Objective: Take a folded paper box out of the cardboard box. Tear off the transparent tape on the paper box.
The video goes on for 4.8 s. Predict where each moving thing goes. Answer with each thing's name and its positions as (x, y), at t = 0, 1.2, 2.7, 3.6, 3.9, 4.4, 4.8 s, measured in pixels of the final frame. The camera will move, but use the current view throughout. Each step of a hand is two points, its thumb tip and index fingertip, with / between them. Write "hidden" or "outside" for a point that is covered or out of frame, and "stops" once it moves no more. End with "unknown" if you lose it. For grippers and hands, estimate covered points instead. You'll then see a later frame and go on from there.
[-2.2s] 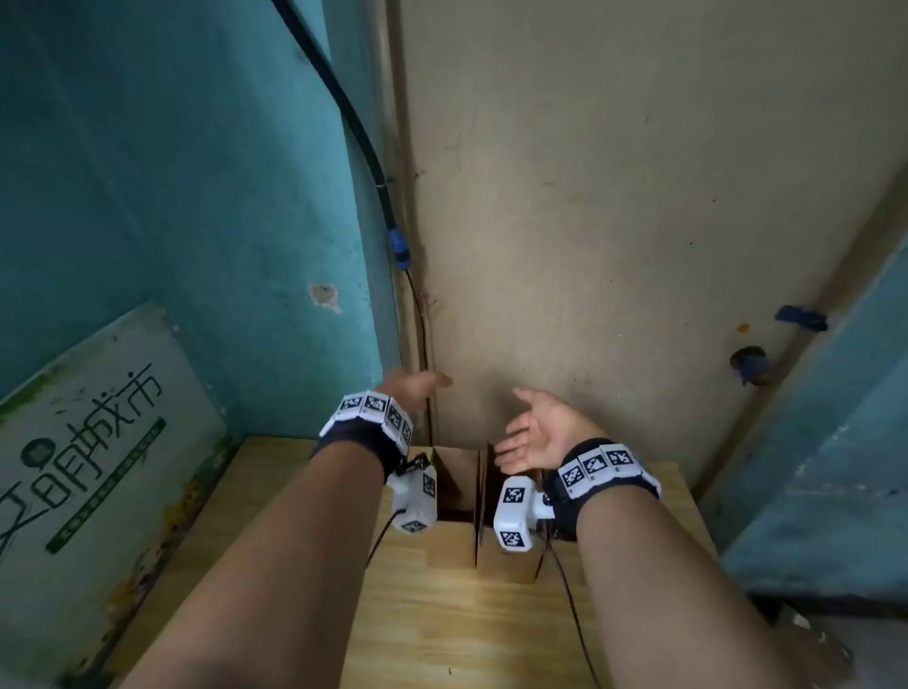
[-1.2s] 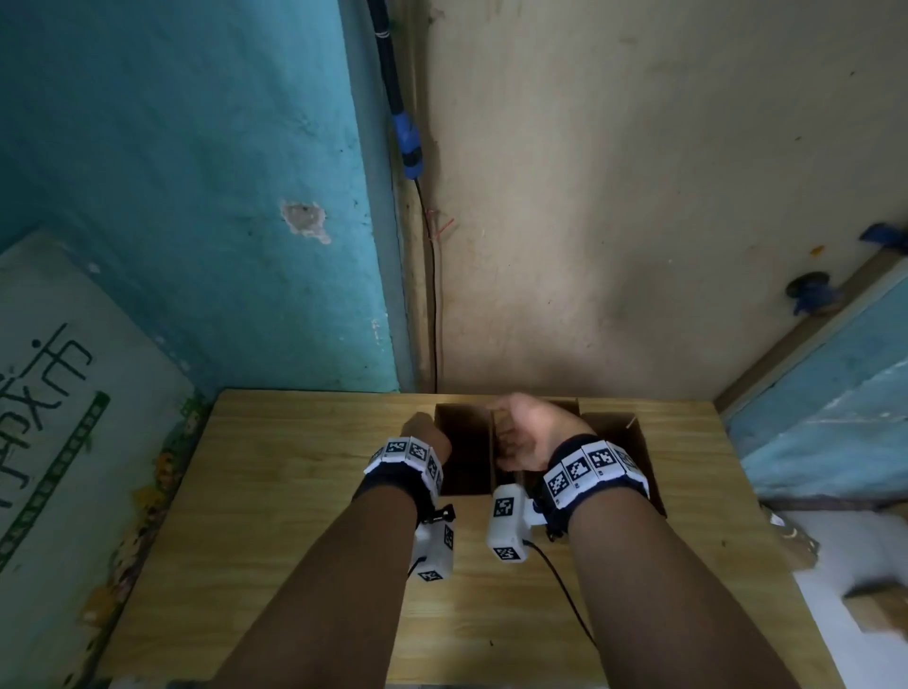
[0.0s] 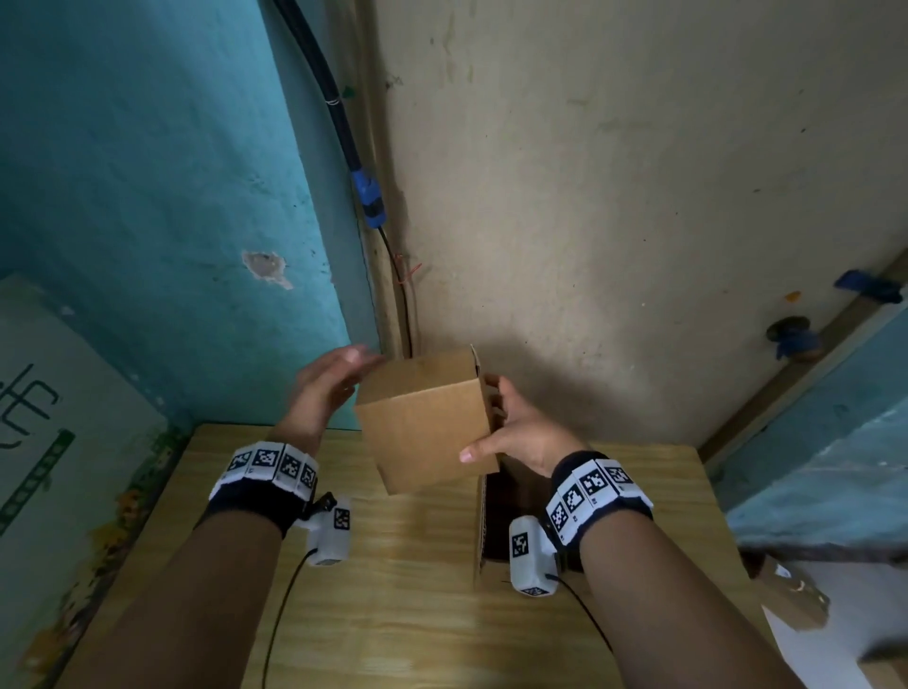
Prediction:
small brown paper box: (427, 420) (440, 391) (462, 419) (476, 426) (480, 427) (470, 430) (466, 429)
left hand: (367, 349)/(375, 350) (435, 443)/(409, 360) (461, 477)/(434, 396) (471, 487)/(451, 401) (477, 489)/(455, 403) (466, 483)/(445, 400) (467, 486)/(444, 399)
right hand: (463, 465)/(472, 384) (437, 395)/(490, 340) (465, 409)/(514, 369) (474, 413)/(529, 379) (478, 415)/(531, 381) (484, 417)/(487, 392) (481, 425)/(465, 419)

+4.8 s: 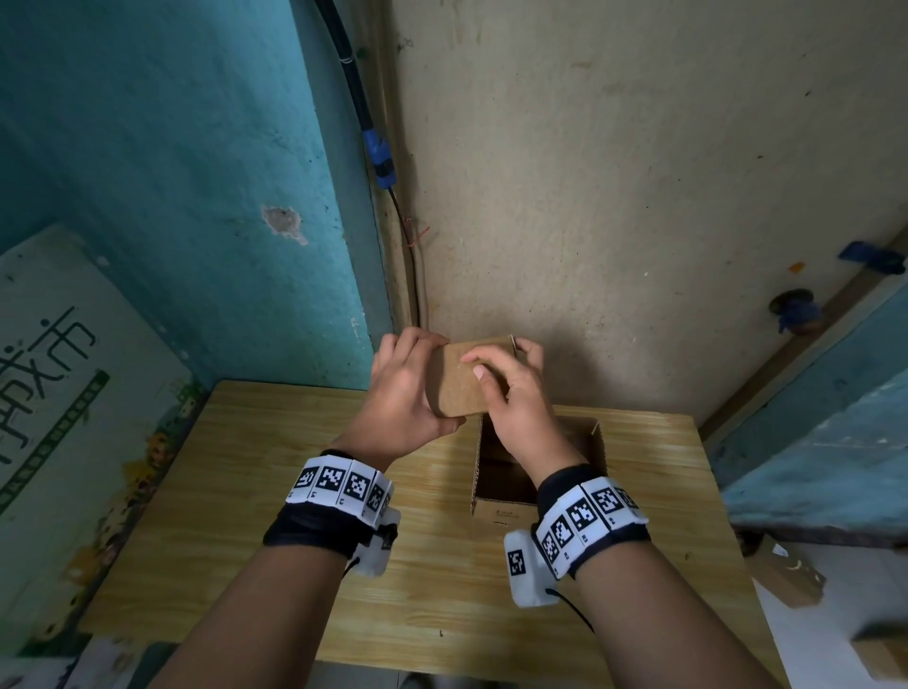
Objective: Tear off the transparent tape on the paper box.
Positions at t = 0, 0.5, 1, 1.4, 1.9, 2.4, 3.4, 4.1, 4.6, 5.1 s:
small brown paper box: (465, 376) (466, 376) (466, 377) (461, 378) (451, 375) (446, 382) (434, 388) (438, 405) stops
left hand: (463, 425)/(445, 345) (467, 426)/(449, 346) (464, 422)/(448, 342) (469, 417)/(458, 350) (448, 417)/(428, 358) (449, 426)/(430, 366) (438, 426)/(421, 370) (443, 444)/(424, 383) (439, 450)/(421, 381) (445, 456)/(427, 381)
right hand: (479, 370)/(464, 364) (481, 372)/(464, 363) (479, 372)/(465, 358) (478, 367)/(462, 349) (466, 367)/(454, 359) (462, 374)/(447, 359) (445, 378)/(441, 362) (448, 375)/(445, 376) (446, 386)/(446, 378) (447, 390)/(445, 385)

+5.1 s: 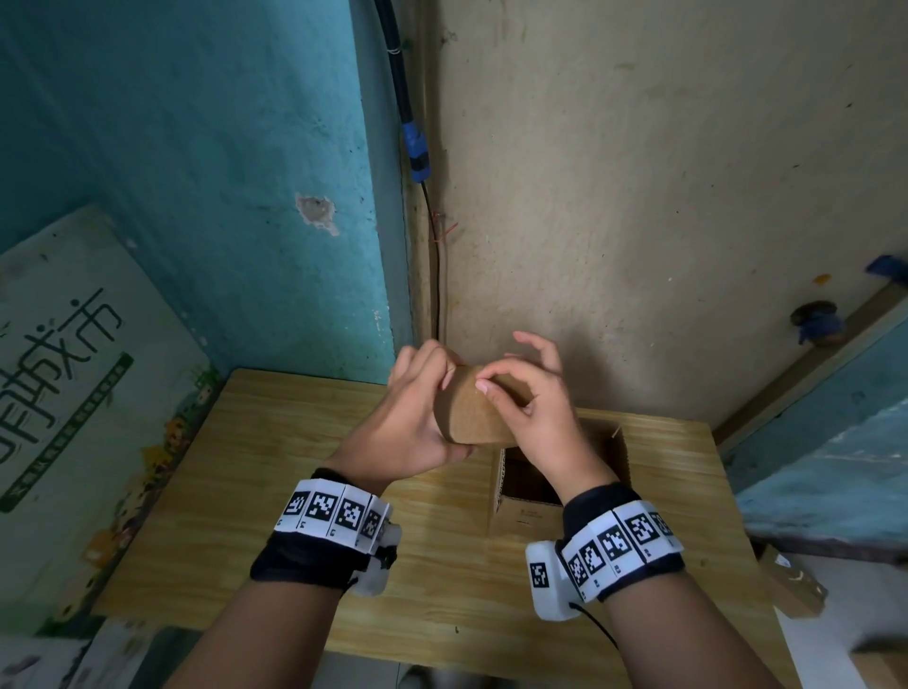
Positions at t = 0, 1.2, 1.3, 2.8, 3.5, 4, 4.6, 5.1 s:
strip of transparent tape: hidden hidden hidden (516, 377) (529, 385) (508, 412) (513, 397) (525, 396)
left hand: (478, 452)/(462, 377) (471, 448)/(450, 372) (465, 446)/(447, 371) (450, 444)/(424, 374) (451, 449)/(419, 385) (444, 445)/(452, 362) (442, 456)/(432, 377) (434, 456)/(421, 375)
right hand: (480, 387)/(481, 381) (487, 393)/(487, 394) (487, 394)/(488, 390) (544, 374)/(526, 375) (556, 368)/(558, 372) (519, 411)/(547, 391) (525, 414)/(535, 378) (542, 405)/(536, 373)

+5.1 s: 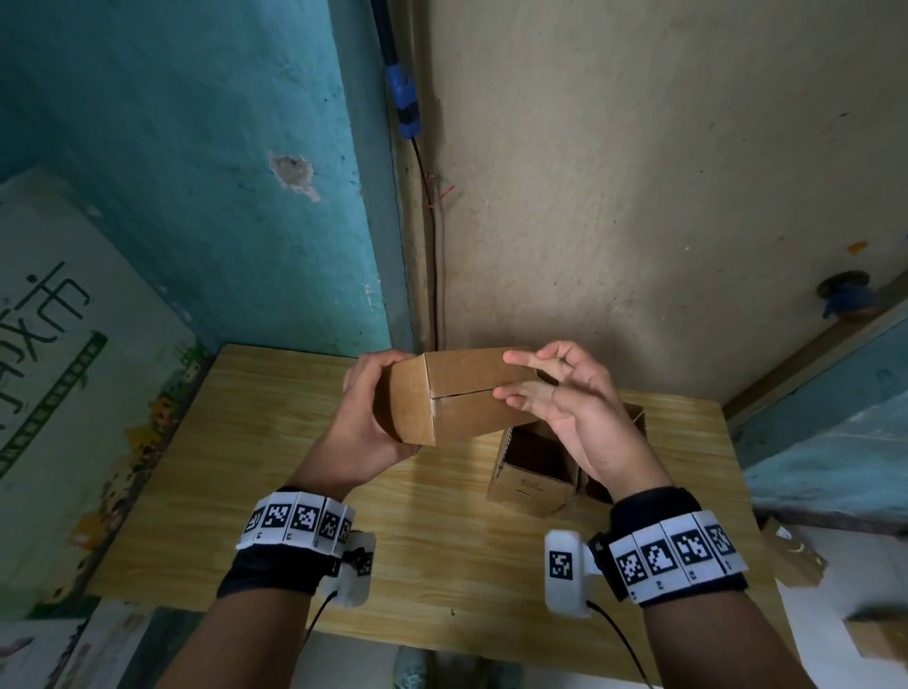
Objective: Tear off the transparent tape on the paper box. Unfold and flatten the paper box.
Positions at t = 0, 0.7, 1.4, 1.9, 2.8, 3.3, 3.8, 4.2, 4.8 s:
small brown paper box: (457, 395) (458, 401) (457, 425) (427, 417) (454, 442) (451, 449) (440, 455) (444, 457) (433, 451)
left hand: (425, 445)/(411, 358) (423, 459)/(405, 370) (424, 408)/(421, 393) (386, 408)/(405, 405) (409, 452)/(419, 416) (446, 438)/(466, 404) (438, 446)/(437, 438) (441, 447)/(439, 447) (424, 436)/(425, 432)
right hand: (542, 393)/(537, 357) (561, 375)/(545, 377) (536, 370)/(531, 351) (499, 376)/(493, 365) (443, 447)/(497, 383) (416, 489)/(456, 399) (412, 504)/(439, 419) (417, 510)/(441, 429) (407, 496)/(431, 410)

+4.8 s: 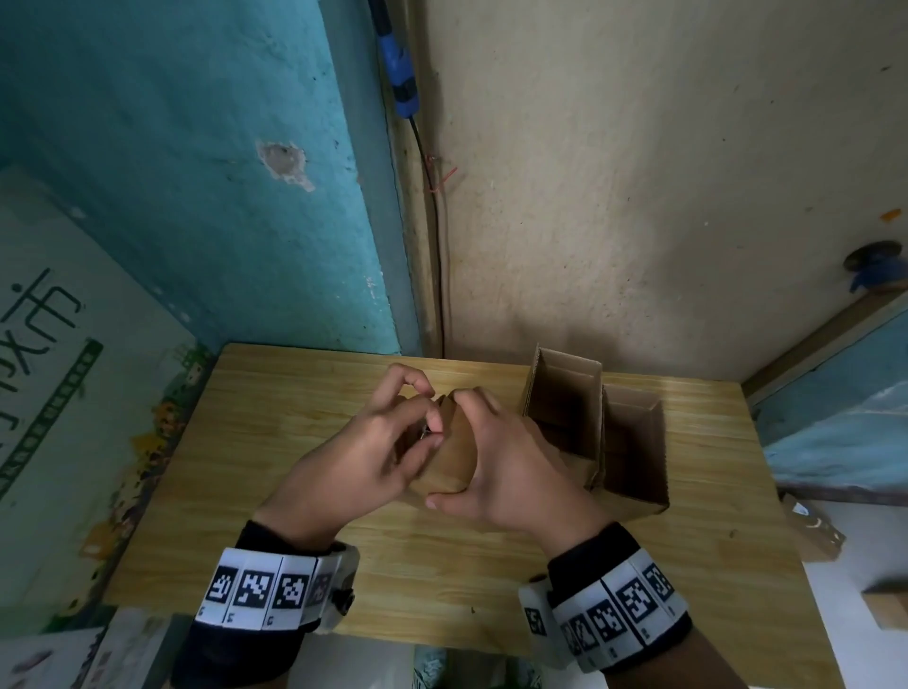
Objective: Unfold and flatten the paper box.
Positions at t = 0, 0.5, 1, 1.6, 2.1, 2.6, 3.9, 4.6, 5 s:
small brown paper box: (448, 455) (433, 455) (430, 456) (434, 456) (439, 466) (429, 454) (416, 420) (476, 419) (515, 419)
strip of transparent tape: hidden hidden hidden hidden hidden hidden (360, 372) (384, 403) (375, 396)
left hand: (439, 440)/(440, 436) (412, 446)/(408, 443) (396, 455)/(405, 445) (400, 454)/(412, 438) (409, 461)/(422, 457) (415, 452)/(412, 440) (338, 366)/(348, 371) (374, 414)/(365, 433) (380, 402)/(363, 431)
right hand: (424, 502)/(444, 410) (410, 506)/(423, 408) (407, 509)/(414, 417) (413, 506)/(418, 422) (413, 513)/(421, 434) (401, 496)/(413, 406) (405, 481)/(430, 364) (508, 462)/(526, 359) (550, 456)/(548, 388)

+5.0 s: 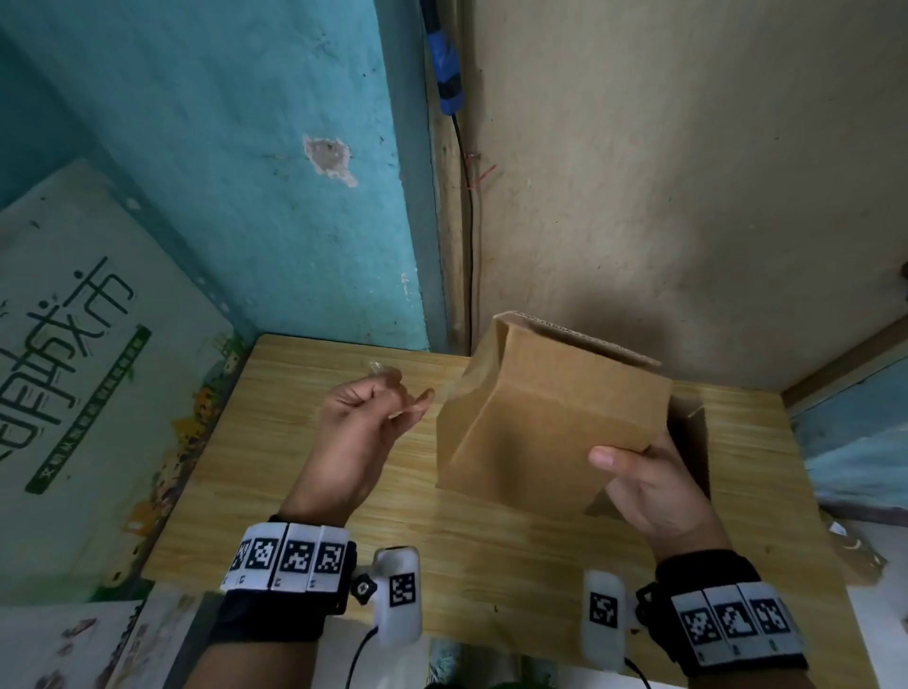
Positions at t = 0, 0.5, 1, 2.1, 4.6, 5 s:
small brown paper box: (550, 419) (558, 442) (585, 466) (578, 508) (569, 510) (569, 501)
strip of transparent tape: (411, 391) (483, 395) (524, 426) hidden hidden hidden
left hand: (416, 397)/(399, 425) (427, 400)/(458, 351) (518, 430)/(469, 463) (482, 453)/(471, 469) (472, 443)/(481, 464) (451, 459)/(446, 451)
right hand: (587, 458)/(584, 389) (635, 481)/(595, 413) (660, 447)/(601, 428) (620, 481)/(616, 431) (635, 446)/(609, 454) (611, 463)/(606, 434)

